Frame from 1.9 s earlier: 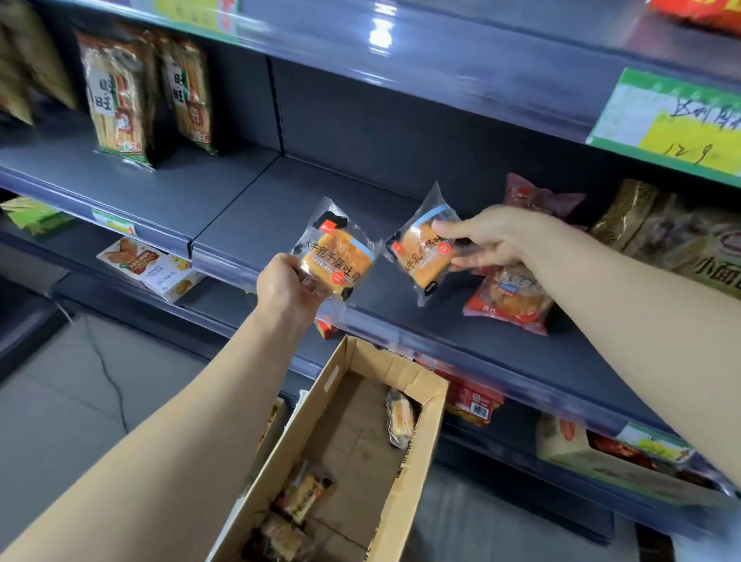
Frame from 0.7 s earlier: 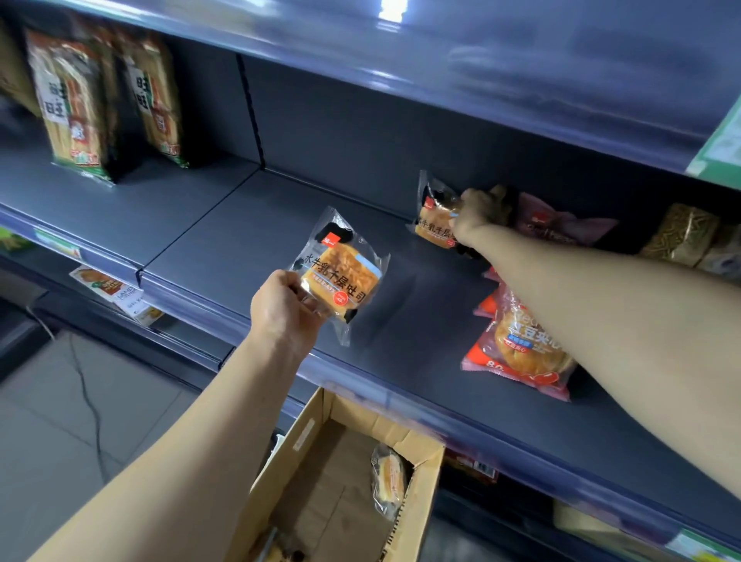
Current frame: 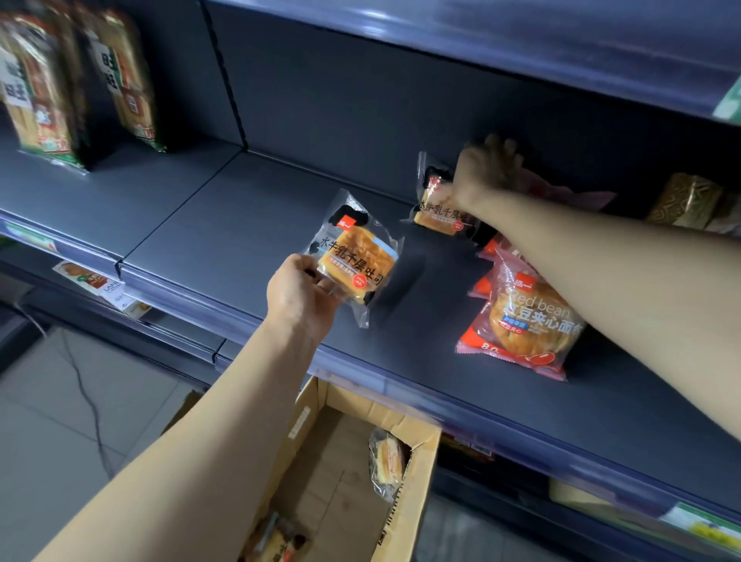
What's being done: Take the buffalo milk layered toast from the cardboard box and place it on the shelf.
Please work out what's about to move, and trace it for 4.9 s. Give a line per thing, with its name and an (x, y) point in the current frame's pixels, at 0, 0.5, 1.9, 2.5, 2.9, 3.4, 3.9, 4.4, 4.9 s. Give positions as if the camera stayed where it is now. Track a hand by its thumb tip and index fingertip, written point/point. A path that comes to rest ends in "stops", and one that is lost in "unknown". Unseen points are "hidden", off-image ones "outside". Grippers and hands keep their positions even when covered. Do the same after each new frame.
clear-wrapped layered toast: (443, 205) (445, 178) stops
clear-wrapped layered toast: (355, 257) (420, 233) (438, 201) stops
clear-wrapped layered toast: (388, 463) (388, 463) (388, 463) (388, 477) (356, 467) (372, 421) (423, 262) (429, 253) (422, 257)
clear-wrapped layered toast: (278, 542) (278, 542) (278, 542) (294, 544) outside (308, 499) (321, 352) (343, 321) (346, 292)
left hand: (321, 267)/(311, 268) (368, 260)/(364, 258) (280, 511)/(288, 506) (269, 558)/(299, 519) (288, 561)/(290, 542) (300, 520)/(297, 466) (291, 372)/(295, 355) (326, 330)/(337, 314) (335, 314)/(342, 282)
right hand: (452, 182)/(469, 157) (420, 232)/(420, 212) (359, 483)/(365, 467) (375, 469)/(388, 432) (352, 483)/(349, 450) (375, 447)/(375, 396) (429, 276)/(425, 233) (437, 238)/(435, 213) (428, 242)/(428, 220)

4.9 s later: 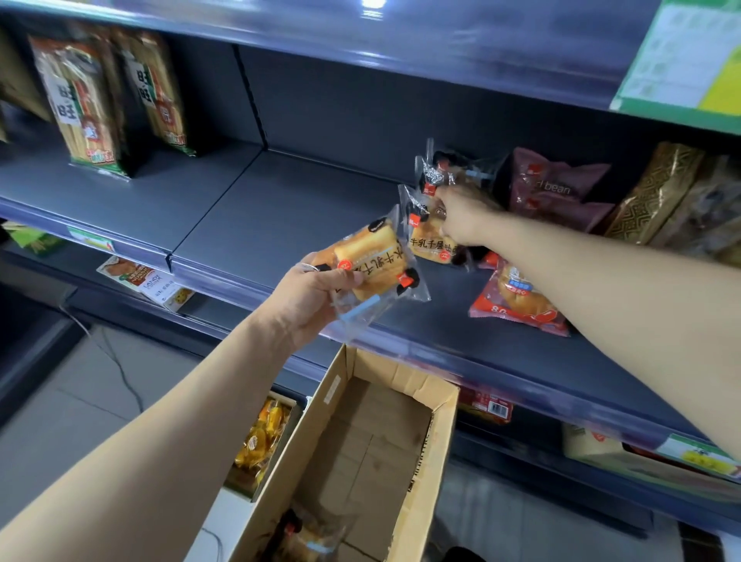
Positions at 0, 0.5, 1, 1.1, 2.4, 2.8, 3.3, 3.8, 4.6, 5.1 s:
clear-wrapped layered toast: (434, 235) (434, 237) (435, 225) (440, 229) (415, 220) stops
clear-wrapped layered toast: (370, 267) (367, 262) (380, 238) (382, 224) (445, 271) (443, 258) stops
clear-wrapped layered toast: (307, 540) (307, 540) (307, 540) (307, 540) (307, 540) (307, 540) (307, 540) (294, 558) (415, 334) (399, 284)
left hand: (364, 283)/(367, 257) (360, 277)/(362, 257) (371, 257)/(376, 242) (377, 245)/(376, 236) (356, 300)/(356, 280) (349, 307)/(351, 286) (323, 470)/(335, 458) (290, 506)/(308, 488) (318, 361)/(336, 359) (330, 336)/(350, 333)
right hand: (439, 220)/(438, 201) (447, 226)/(437, 202) (424, 174)/(422, 175) (420, 166)/(424, 188) (449, 262)/(433, 244) (438, 216)/(435, 194) (343, 419)/(334, 415) (314, 547)/(320, 540) (426, 330)/(431, 287) (411, 273)/(414, 238)

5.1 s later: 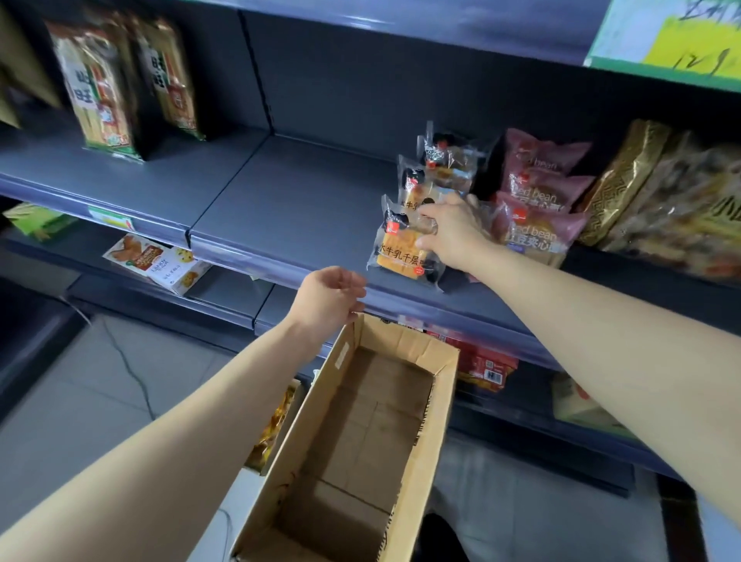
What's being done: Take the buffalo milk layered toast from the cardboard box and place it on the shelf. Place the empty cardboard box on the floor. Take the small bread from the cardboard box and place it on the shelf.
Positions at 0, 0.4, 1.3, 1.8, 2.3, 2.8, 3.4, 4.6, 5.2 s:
long brown cardboard box: (357, 446) (357, 446) (301, 459) (266, 467) (54, 529) outside (82, 525) (66, 491) (66, 491)
green-trimmed cardboard box of small breads: (273, 426) (273, 426) (273, 426) (273, 426) (273, 426) (273, 426) (273, 426) (243, 412) (190, 412)
right hand: (417, 239)/(418, 209) (423, 214)/(420, 189) unknown

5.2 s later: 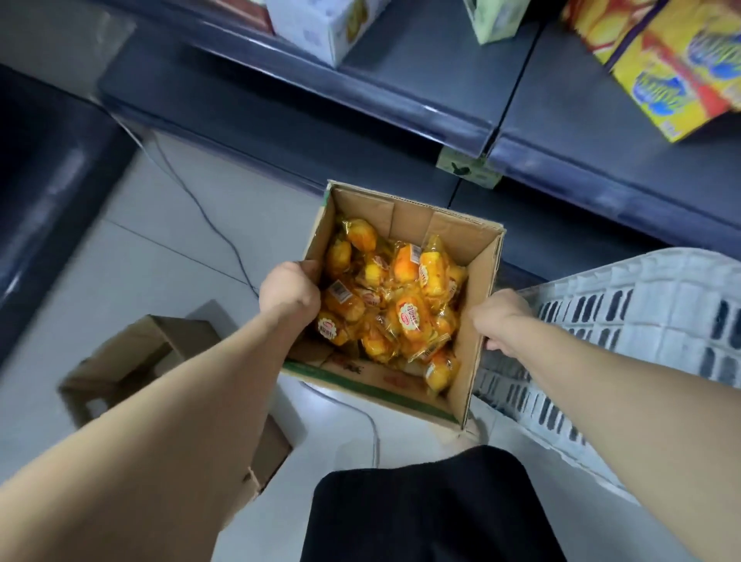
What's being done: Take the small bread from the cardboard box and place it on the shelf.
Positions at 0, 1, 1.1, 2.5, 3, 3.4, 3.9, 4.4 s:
green-trimmed cardboard box of small breads: (394, 304) outside outside outside stops
small bread in yellow wrapper: (411, 319) (411, 319) (411, 319) (723, 378) outside hidden hidden hidden

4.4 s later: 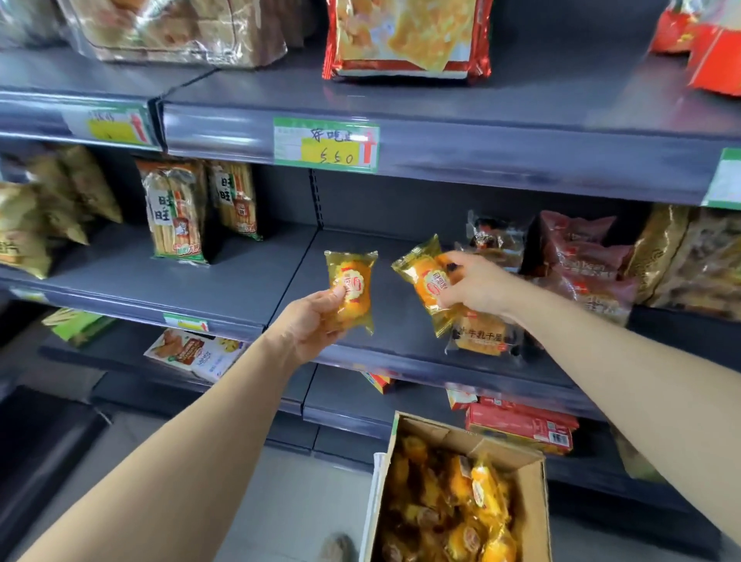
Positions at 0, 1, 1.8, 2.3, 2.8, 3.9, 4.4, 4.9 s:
small bread in yellow wrapper: (351, 289) (320, 251) (328, 229) (331, 218) stops
small bread in yellow wrapper: (430, 282) (380, 253) (392, 245) (373, 252) (350, 245) (331, 233) stops
small bread in yellow wrapper: (487, 491) (487, 491) (487, 491) (487, 491) (487, 491) (487, 491) (486, 484) (482, 477)
left hand: (345, 291)/(356, 294) (318, 259)/(324, 257) unknown
right hand: (438, 308)/(431, 266) (370, 264)/(384, 236) (380, 251)/(383, 239) (357, 258)/(386, 216) (344, 241)/(354, 234) (390, 310)/(382, 307) (489, 488)/(491, 476) (485, 494)/(495, 473)

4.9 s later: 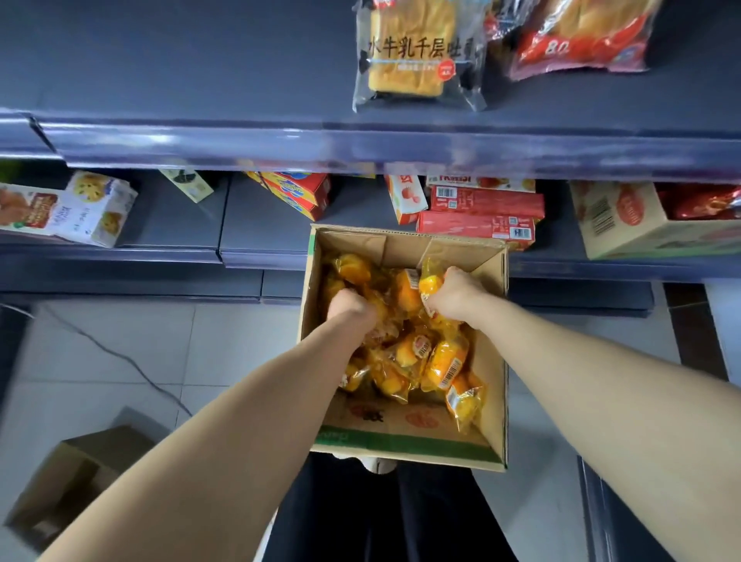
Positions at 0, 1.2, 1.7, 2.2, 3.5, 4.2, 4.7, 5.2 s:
small bread in yellow wrapper: (377, 321) (110, 12) outside outside outside stops
small bread in yellow wrapper: (433, 286) outside outside outside outside outside stops
small bread in yellow wrapper: (353, 270) hidden hidden hidden hidden (363, 286) (349, 303) (345, 168)
small bread in yellow wrapper: hidden hidden hidden hidden hidden (433, 320) (446, 293) (440, 204)
left hand: (367, 304)/(363, 303) (24, 5)/outside outside outside outside (354, 295)/(365, 274) (346, 283)/(354, 268) (316, 125)/(335, 118)
right hand: (432, 301)/(445, 279) outside outside outside outside (421, 307)/(426, 294) (402, 297)/(431, 278) (472, 195)/(443, 175)

